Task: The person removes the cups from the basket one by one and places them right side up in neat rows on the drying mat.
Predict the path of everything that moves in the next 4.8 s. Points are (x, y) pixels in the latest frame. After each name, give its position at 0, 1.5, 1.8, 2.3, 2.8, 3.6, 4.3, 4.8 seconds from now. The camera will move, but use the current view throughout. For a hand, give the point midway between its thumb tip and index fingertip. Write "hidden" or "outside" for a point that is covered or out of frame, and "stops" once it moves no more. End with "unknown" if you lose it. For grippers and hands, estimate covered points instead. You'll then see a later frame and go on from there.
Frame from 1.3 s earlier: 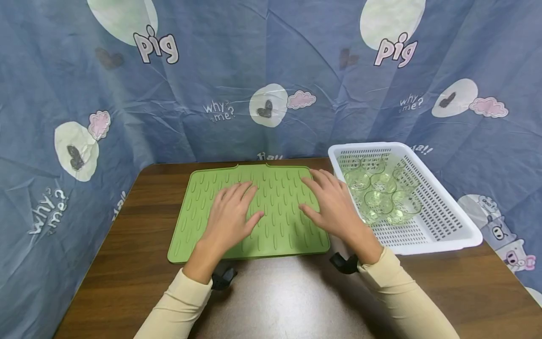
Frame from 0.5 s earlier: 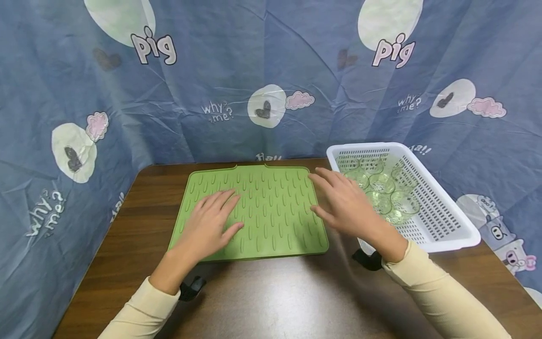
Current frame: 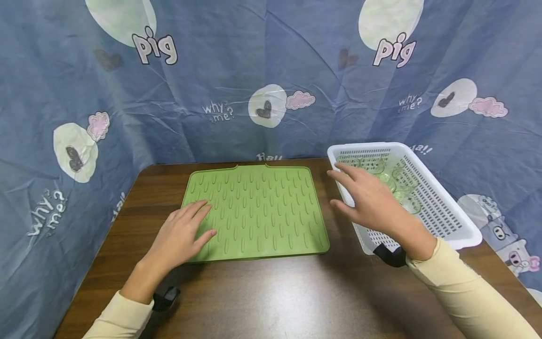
left hand: (207, 218) (184, 244) stops
right hand: (321, 186) (407, 181) (407, 187) (405, 194) (400, 201) (391, 201) (391, 202) (397, 201)

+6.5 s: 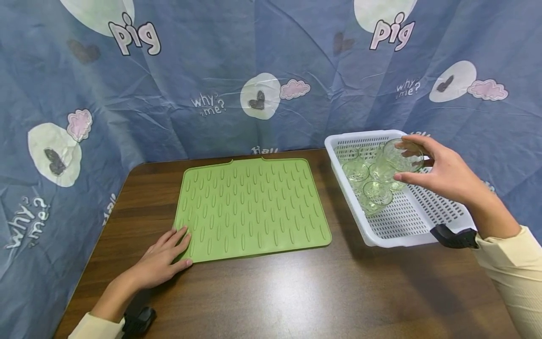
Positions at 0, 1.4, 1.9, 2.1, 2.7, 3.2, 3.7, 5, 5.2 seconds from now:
green glass cup: (399, 160) (281, 155) (252, 155) (242, 155) (214, 165) (206, 170) (200, 173) stops
right hand: (386, 157) (270, 152) (242, 149) (232, 148) (205, 158) (198, 163) (192, 167) (202, 163) (206, 159)

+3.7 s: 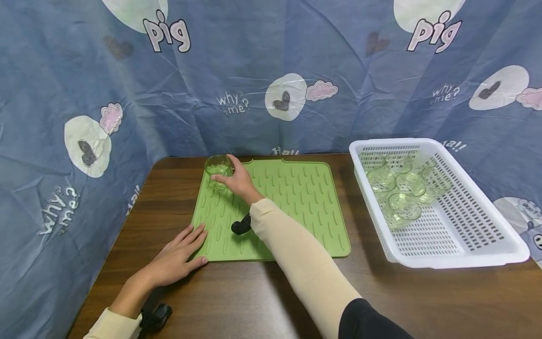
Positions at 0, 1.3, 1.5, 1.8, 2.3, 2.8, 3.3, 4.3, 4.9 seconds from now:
right hand: (212, 164) (222, 161) (227, 157) (228, 153) (270, 167) (317, 171) (400, 164) (439, 178) (406, 198)

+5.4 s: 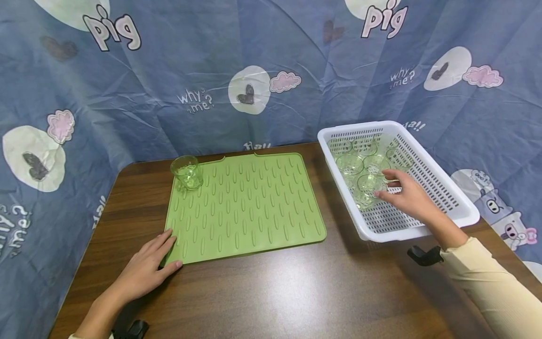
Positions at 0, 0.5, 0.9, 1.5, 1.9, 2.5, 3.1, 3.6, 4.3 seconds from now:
green glass cup: (369, 190) (367, 191) (365, 194) (365, 196) (364, 197) (365, 196) (370, 190) (374, 184) (386, 161)
right hand: (369, 182) (362, 187) (357, 190) (355, 196) (353, 194) (354, 192) (359, 185) (362, 180) (375, 156)

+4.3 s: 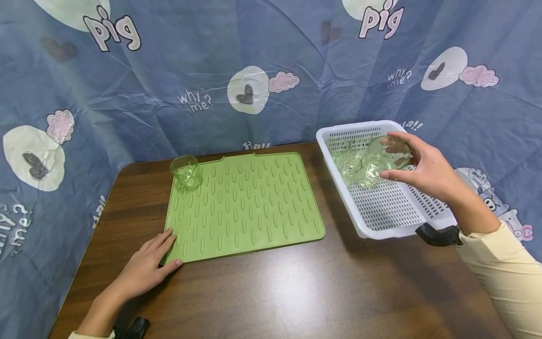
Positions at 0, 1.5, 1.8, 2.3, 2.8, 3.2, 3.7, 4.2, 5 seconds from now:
green glass cup: (384, 159) (282, 150) (261, 148) (247, 151) (248, 151) (240, 156) (230, 162) (219, 168) (216, 169)
right hand: (372, 154) (271, 145) (249, 142) (236, 145) (238, 143) (231, 149) (221, 155) (211, 159) (208, 161)

